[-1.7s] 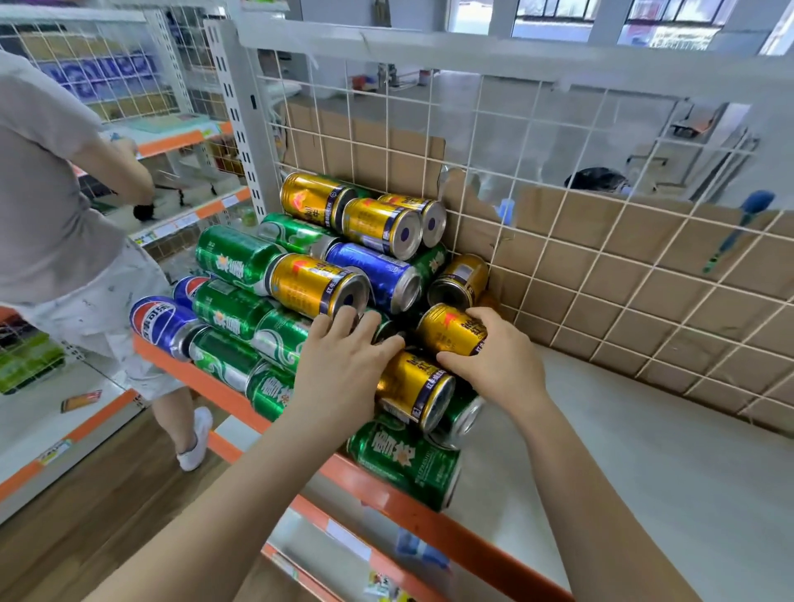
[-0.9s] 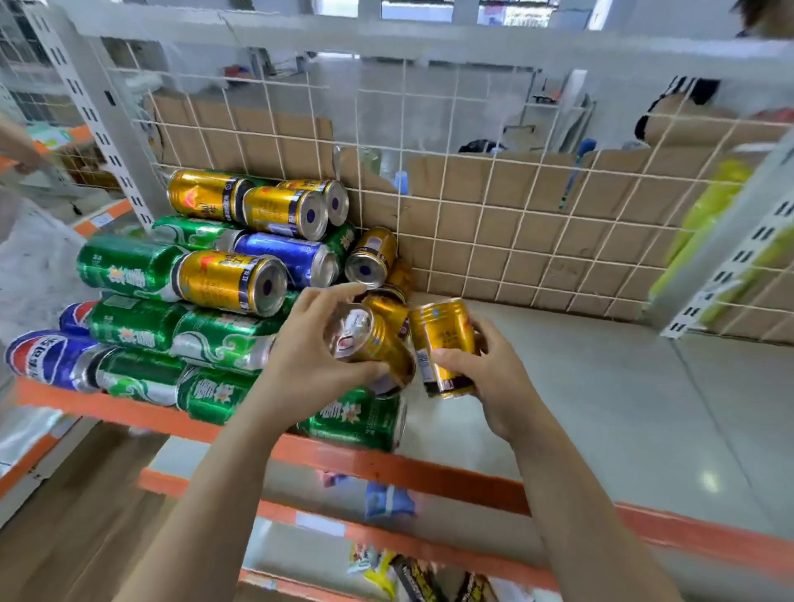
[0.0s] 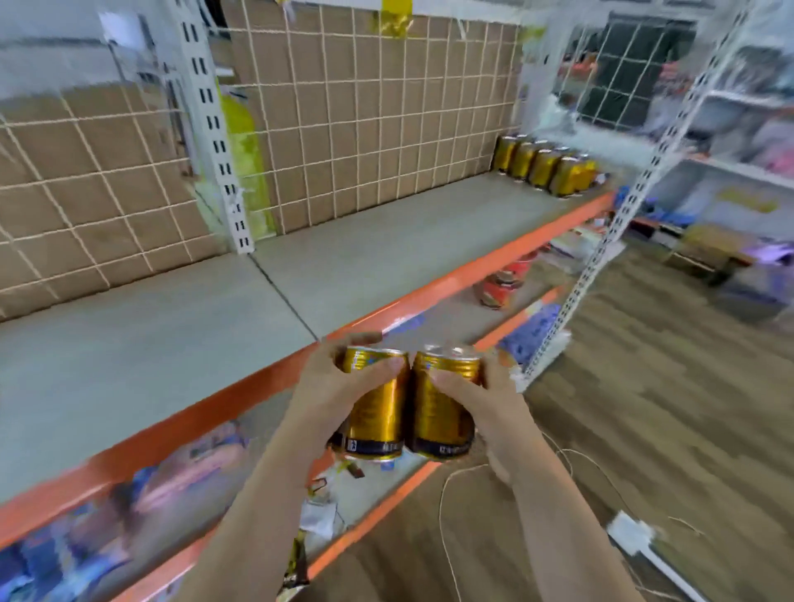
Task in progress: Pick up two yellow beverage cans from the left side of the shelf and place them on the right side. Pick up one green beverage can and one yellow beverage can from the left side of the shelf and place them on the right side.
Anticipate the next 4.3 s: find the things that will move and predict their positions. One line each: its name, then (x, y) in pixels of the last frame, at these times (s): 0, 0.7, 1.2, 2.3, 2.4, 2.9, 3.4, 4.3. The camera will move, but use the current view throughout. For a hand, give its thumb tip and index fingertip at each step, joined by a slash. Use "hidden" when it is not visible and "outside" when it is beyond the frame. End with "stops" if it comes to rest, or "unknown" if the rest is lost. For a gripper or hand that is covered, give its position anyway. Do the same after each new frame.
yellow beverage can: (373, 403) (581, 264) (573, 176) (544, 132) (543, 132) (540, 141) (542, 141) (550, 145)
yellow beverage can: (444, 402) (630, 260) (606, 182) (527, 132) (524, 134) (518, 132) (524, 129) (541, 133)
left hand: (403, 373)/(388, 336) (590, 267)/(586, 239) (582, 182)/(570, 164) (522, 153)/(504, 137) (522, 152)/(506, 137) (519, 161)/(499, 146) (515, 160)/(500, 146) (488, 220)/(458, 216)
right hand: (425, 380)/(433, 356) (607, 258)/(602, 259) (584, 192)/(598, 186) (502, 145)/(499, 137) (499, 146)/(496, 139) (500, 147)/(491, 138) (506, 145)/(499, 141) (506, 203)/(489, 192)

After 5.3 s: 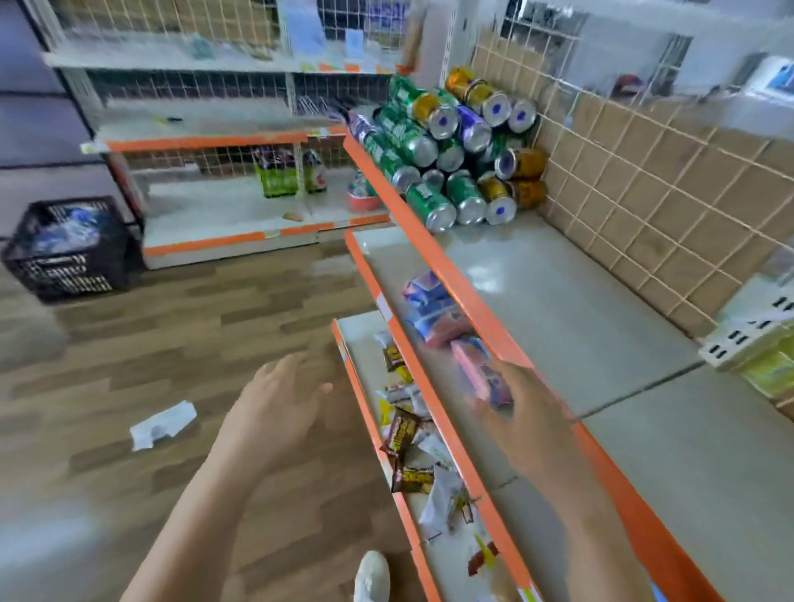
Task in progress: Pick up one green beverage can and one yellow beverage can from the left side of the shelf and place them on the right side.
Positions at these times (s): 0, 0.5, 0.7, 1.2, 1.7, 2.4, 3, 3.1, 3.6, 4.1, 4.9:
green beverage can: (407, 96) (407, 96) (407, 96) (407, 96) (407, 96) (420, 106) (420, 41) (421, 39) (404, 118) (434, 334) outside
yellow beverage can: (433, 114) (433, 114) (433, 114) (433, 114) (433, 114) (434, 116) (438, 74) (434, 74) (412, 172) (424, 460) hidden
left hand: (327, 375)/(304, 345) (292, 267)/(277, 254) (295, 226)/(286, 214) (334, 156)/(336, 142) (395, 110)/(404, 85) (412, 118)/(444, 94) (415, 54)/(441, 32) (416, 50)/(445, 32) (419, 122)/(448, 123) (444, 387)/(503, 398) unknown
right hand: (464, 399)/(476, 358) (390, 269)/(402, 254) (386, 237)/(397, 220) (388, 178)/(401, 163) (418, 107)/(435, 95) (412, 115)/(442, 99) (423, 73)/(453, 57) (421, 68)/(452, 57) (402, 145)/(442, 166) (452, 428)/(514, 500) unknown

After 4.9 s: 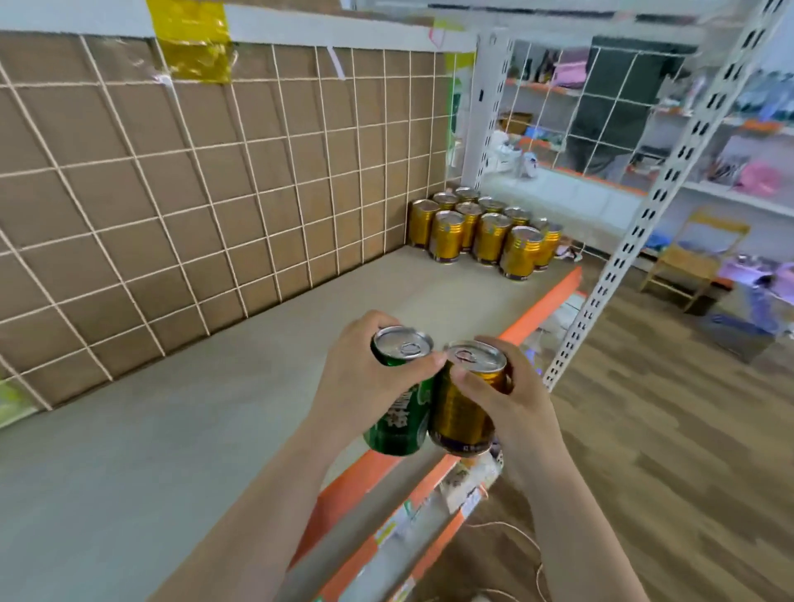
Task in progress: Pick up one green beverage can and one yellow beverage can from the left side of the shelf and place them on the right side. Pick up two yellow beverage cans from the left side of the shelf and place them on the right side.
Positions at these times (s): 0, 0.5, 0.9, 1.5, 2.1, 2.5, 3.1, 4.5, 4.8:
green beverage can: (399, 391) (439, 278) (417, 244) (404, 233) stops
yellow beverage can: (469, 397) (473, 276) (460, 250) (466, 254) (471, 250) (476, 242) stops
left hand: (450, 357)/(411, 337) (465, 251)/(438, 242) (439, 217)/(408, 211) (428, 208)/(397, 206) (422, 206)/(385, 203) (422, 263)/(383, 254) outside unknown
right hand: (449, 370)/(468, 338) (464, 266)/(462, 241) (456, 239)/(452, 216) (466, 246)/(461, 223) (471, 242)/(461, 212) (448, 257)/(431, 223) (379, 488)/(328, 447) unknown

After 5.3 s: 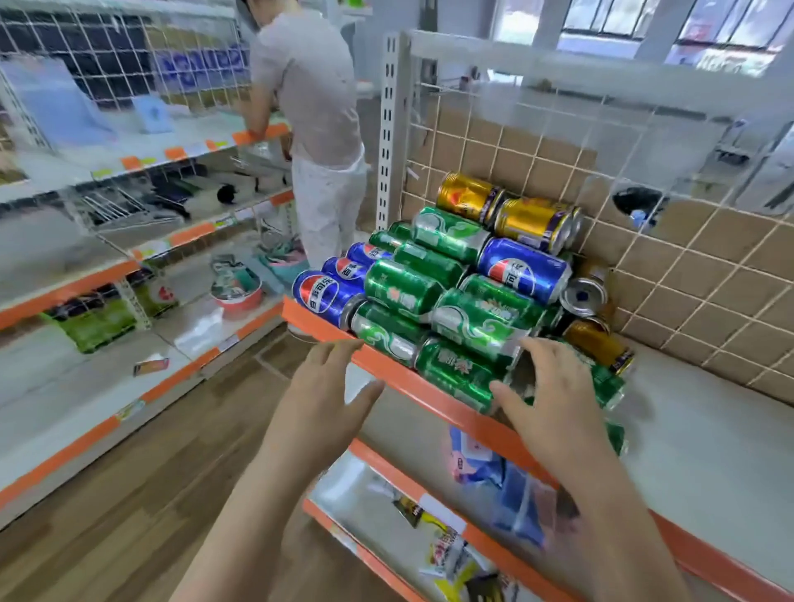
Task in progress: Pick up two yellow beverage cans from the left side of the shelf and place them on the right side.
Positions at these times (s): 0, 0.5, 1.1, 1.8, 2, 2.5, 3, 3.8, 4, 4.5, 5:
yellow beverage can: (469, 199) (469, 199) (485, 208) (484, 178) (489, 183) (555, 227) outside hidden hidden hidden hidden
yellow beverage can: (536, 225) (536, 225) (531, 217) (541, 189) (543, 194) (626, 263) outside hidden hidden hidden hidden
left hand: (383, 372)/(367, 327) (442, 231)/(434, 198) (489, 219)/(513, 184) (511, 166)/(502, 145) (511, 156)/(501, 143) (593, 182)/(591, 165) outside unknown
right hand: (492, 383)/(509, 341) (503, 258)/(527, 227) (498, 225)/(528, 193) (511, 194)/(556, 153) (533, 171)/(575, 149) (618, 211)/(643, 219) outside unknown

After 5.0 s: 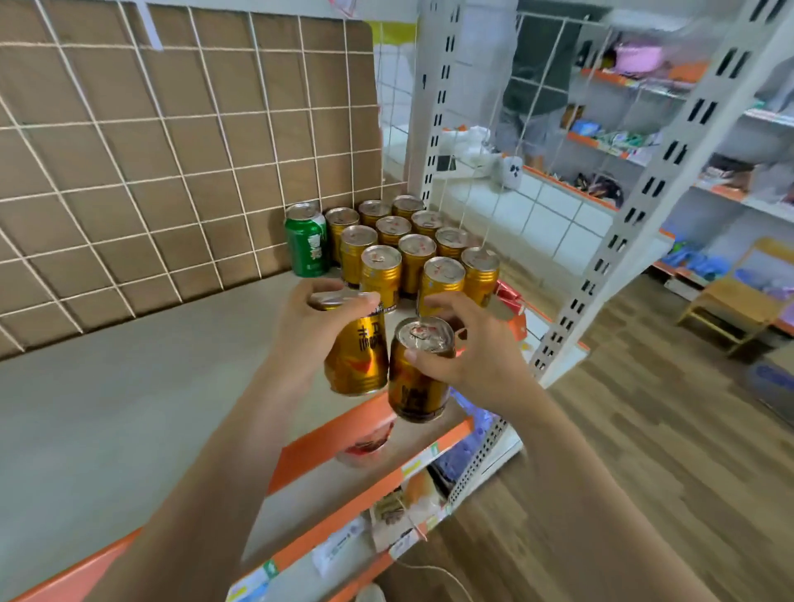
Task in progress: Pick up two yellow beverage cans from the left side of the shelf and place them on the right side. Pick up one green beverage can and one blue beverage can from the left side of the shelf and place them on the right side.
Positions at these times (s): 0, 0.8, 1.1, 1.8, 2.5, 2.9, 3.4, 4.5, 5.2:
yellow beverage can: (354, 343) (342, 280) (343, 271) (374, 196) (351, 180) (343, 186) stops
yellow beverage can: (421, 369) (404, 308) stops
left hand: (376, 294)/(347, 281) (344, 232)/(325, 237) (326, 224)/(314, 240) (373, 199)/(352, 194) (314, 206)/(295, 190) (314, 229)/(294, 207) (301, 240)/(274, 213) (209, 499)/(152, 488) unknown
right hand: (402, 355)/(419, 302) (409, 307)/(385, 277) (410, 307)/(386, 278) (384, 193)/(390, 168) (331, 172)/(350, 152) (317, 184)/(343, 163) (321, 196)/(336, 167) (317, 447)/(309, 396) outside

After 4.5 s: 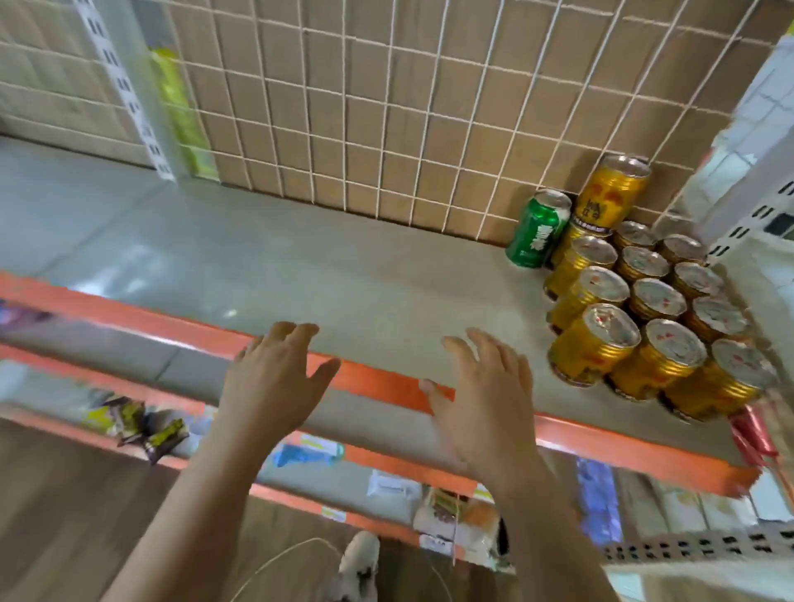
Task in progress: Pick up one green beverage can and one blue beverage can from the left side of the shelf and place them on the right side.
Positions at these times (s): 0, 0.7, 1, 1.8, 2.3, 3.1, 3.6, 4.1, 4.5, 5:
left hand: (335, 362)/(314, 328) outside outside outside outside outside outside outside outside outside
right hand: (422, 395)/(444, 353) outside/(2, 352) outside outside outside outside outside outside outside outside

